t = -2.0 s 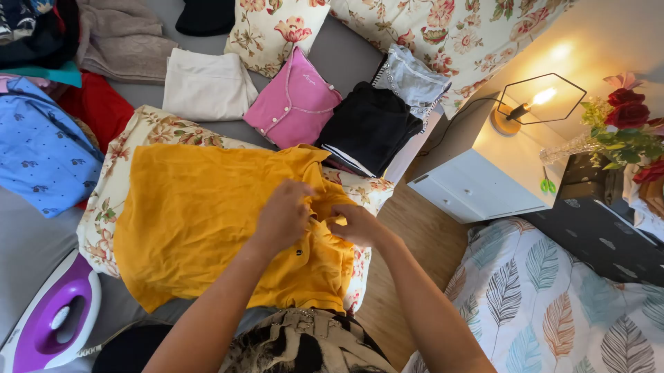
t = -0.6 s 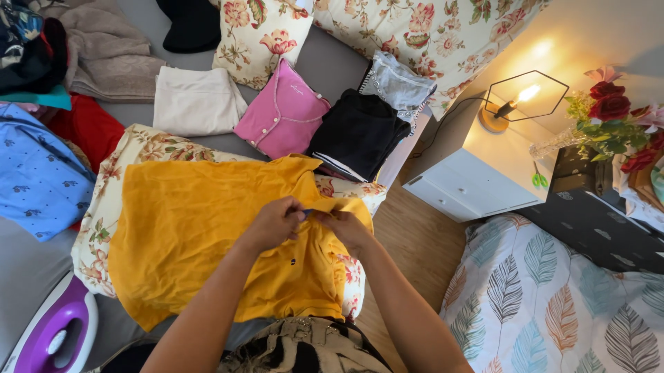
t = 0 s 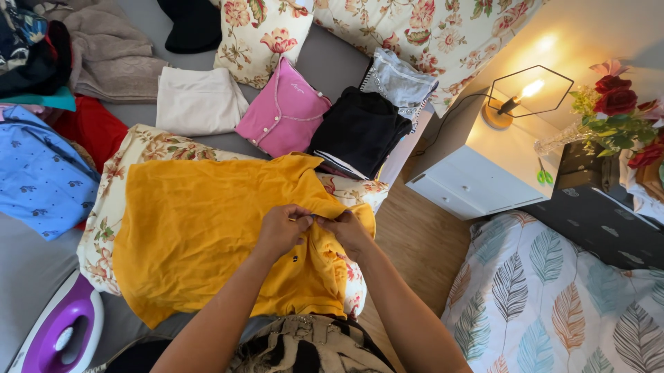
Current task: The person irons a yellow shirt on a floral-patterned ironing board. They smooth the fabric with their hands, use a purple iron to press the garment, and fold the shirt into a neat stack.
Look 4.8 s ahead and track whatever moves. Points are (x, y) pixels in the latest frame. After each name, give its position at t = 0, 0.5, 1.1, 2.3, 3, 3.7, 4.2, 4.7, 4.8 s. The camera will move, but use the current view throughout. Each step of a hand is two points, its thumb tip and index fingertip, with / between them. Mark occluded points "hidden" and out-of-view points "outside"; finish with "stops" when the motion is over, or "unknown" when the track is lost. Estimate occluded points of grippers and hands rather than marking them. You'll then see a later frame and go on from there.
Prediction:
yellow polo shirt: (232, 237) (232, 239) (234, 238) (231, 240) (237, 234) (251, 236) (243, 240) (251, 235) (257, 236)
left hand: (309, 222)/(308, 217) (306, 228)/(305, 225) (313, 227)/(312, 228) (299, 229)/(301, 234) (160, 304)/(152, 311) (180, 314)/(185, 315) (174, 323)/(172, 332) (165, 338)/(151, 324) (165, 330)/(150, 320)
right hand: (317, 222)/(322, 209) (311, 229)/(320, 217) (314, 220)/(320, 227) (310, 228)/(313, 225) (344, 248)/(356, 253) (355, 269)/(357, 263) (350, 238)/(356, 247) (401, 203)/(396, 203) (385, 216)/(398, 223)

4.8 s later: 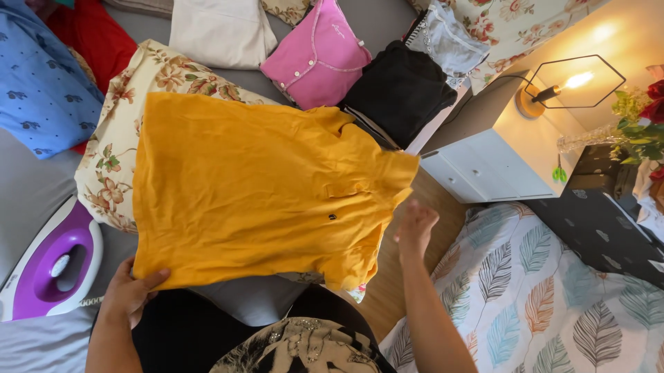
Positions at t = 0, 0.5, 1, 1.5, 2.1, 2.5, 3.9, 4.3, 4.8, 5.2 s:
yellow polo shirt: (268, 192) (261, 190) (264, 191) (254, 160) (272, 131) (277, 171) (274, 136) (269, 138) (270, 140) (259, 140)
left hand: (163, 273)/(147, 259) (150, 271)/(149, 269) (134, 251)/(138, 257) (95, 148)/(89, 134) (61, 160)/outside (146, 235)/(124, 216) (174, 53)/(175, 76) (200, 40)/(193, 55) (118, 39)/(97, 28) (167, 146)/(156, 148)
right hand: (413, 201)/(422, 209) (392, 231)/(377, 244) (382, 244)/(380, 240) (410, 180)/(398, 173) (476, 207)/(487, 200) (373, 237)/(388, 208) (219, 62)/(220, 65) (216, 53)/(216, 56) (223, 59)/(223, 52) (192, 68)/(178, 69)

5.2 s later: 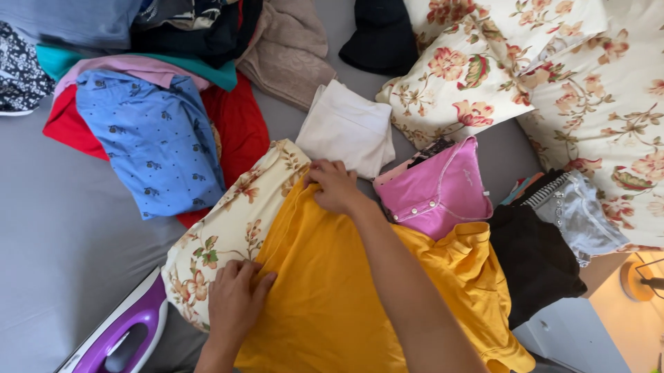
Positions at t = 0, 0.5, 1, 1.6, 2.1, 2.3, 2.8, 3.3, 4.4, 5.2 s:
yellow polo shirt: (358, 290) (359, 302) (367, 303) (369, 309) (368, 326) (368, 326) (370, 302) (363, 294) (372, 296) (369, 307)
purple and white iron: (124, 334) (124, 334) (125, 335) (190, 314) (248, 323) (253, 335) (284, 339) (293, 323) (365, 360) (375, 370)
left hand: (272, 276)/(259, 270) (241, 307)/(234, 312) (172, 345)/(154, 338) (199, 341)/(163, 314) (260, 334)/(240, 308) (267, 361)/(256, 328) outside/(305, 360) (316, 364)/(319, 330) outside outside/(415, 370)
right hand: (322, 194)/(309, 189) (317, 178)/(322, 169) (242, 330)/(254, 288) outside/(350, 365) outside outside outside outside outside outside

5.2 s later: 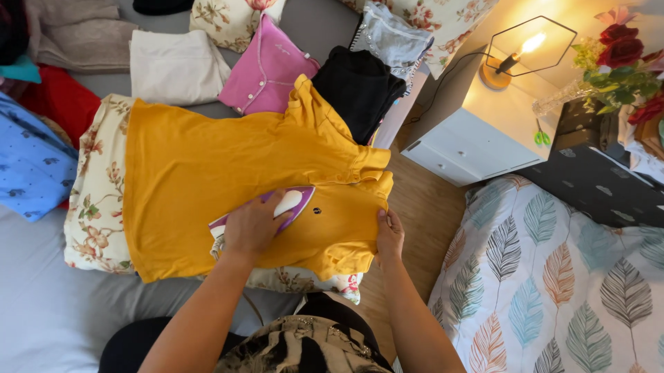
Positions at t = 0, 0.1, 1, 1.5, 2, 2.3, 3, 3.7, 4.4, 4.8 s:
yellow polo shirt: (254, 184) (253, 185) (241, 182) (242, 184) (257, 176) (251, 169) (249, 173) (248, 172) (247, 182) (242, 178)
purple and white iron: (265, 214) (253, 223) (170, 226) (238, 266) (239, 260) (256, 215) (270, 219) (278, 184) (301, 230) (298, 230)
left hand: (288, 216)/(282, 191) (275, 228)/(269, 205) (192, 230)/(177, 209) (258, 288)/(268, 265) (259, 279)/(263, 257) (276, 231)/(276, 203) (290, 233)/(291, 212) (296, 208)/(312, 181) (322, 252)/(338, 237) (320, 252)/(338, 239)
right hand: (383, 209)/(382, 209) (384, 210)/(383, 210) (290, 258)/(276, 257) (325, 269)/(310, 267) (356, 277)/(356, 280) (366, 250)/(362, 249) (358, 265)/(360, 246) (353, 249)/(361, 230) (362, 248)/(363, 249) (352, 258)/(367, 247)

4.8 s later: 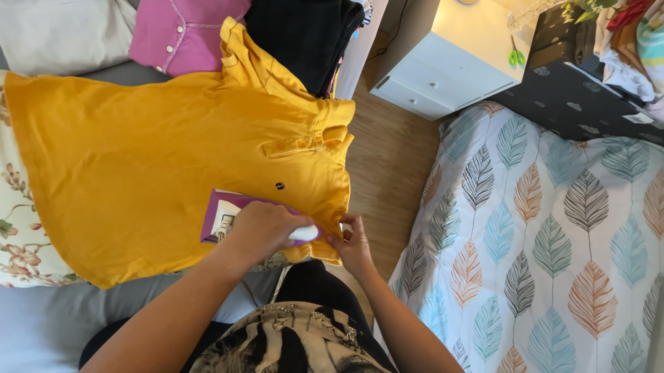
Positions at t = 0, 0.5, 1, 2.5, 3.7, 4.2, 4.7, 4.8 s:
yellow polo shirt: (187, 168) (188, 169) (194, 172) (167, 174) (216, 192) (193, 197) (169, 194) (168, 197)
purple and white iron: (261, 221) (281, 212) (140, 219) outside (105, 225) (26, 194) (8, 202) (14, 212)
left hand: (290, 240)/(308, 223) (310, 225)/(331, 214) (144, 216)/(119, 192) (52, 295)/(44, 273) (128, 230)/(128, 204) (59, 192)/(27, 162) (15, 193)/outside (46, 216)/(17, 189)
right hand: (328, 235)/(343, 220) (330, 242)/(343, 213) (333, 248)/(340, 212) (347, 204)/(334, 205) (312, 150)/(331, 155) (278, 121)/(286, 116) (68, 121)/(73, 113) (40, 135)/(43, 117)

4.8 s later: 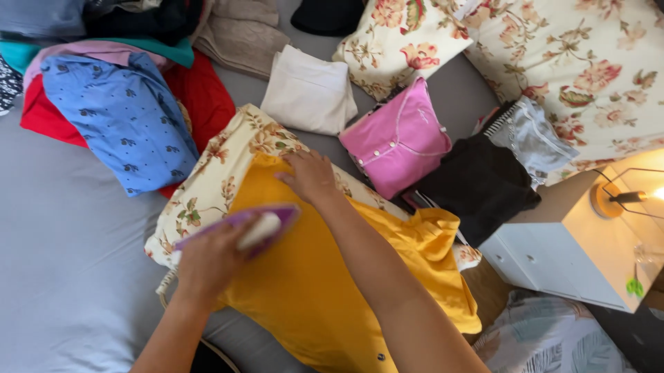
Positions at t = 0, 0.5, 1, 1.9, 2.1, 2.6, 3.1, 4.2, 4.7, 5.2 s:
yellow polo shirt: (327, 267) (323, 264) (319, 263) (334, 277) (336, 281) (334, 275) (334, 270) (349, 278) (322, 265) (332, 266)
purple and white iron: (244, 232) (244, 248) (226, 221) (291, 260) (285, 233) (351, 257) (344, 228) (373, 254) (352, 229) (355, 227)
left hand: (259, 246)/(256, 216) (249, 259)/(267, 238) (237, 221)/(223, 198) (299, 269)/(323, 260) (292, 237)/(306, 218) (367, 277)/(376, 253) (352, 230)/(358, 206) (379, 263)/(385, 238) (365, 225)/(355, 203) (369, 223)/(358, 202)
right hand: (279, 175)/(285, 161) (258, 170)/(268, 163) (269, 168)/(261, 161) (371, 219)/(374, 212) (383, 232)/(388, 219) (440, 278)/(453, 275) (442, 286)/(443, 289) (467, 271)/(463, 267) (419, 264)/(421, 260) (431, 263)/(437, 249)

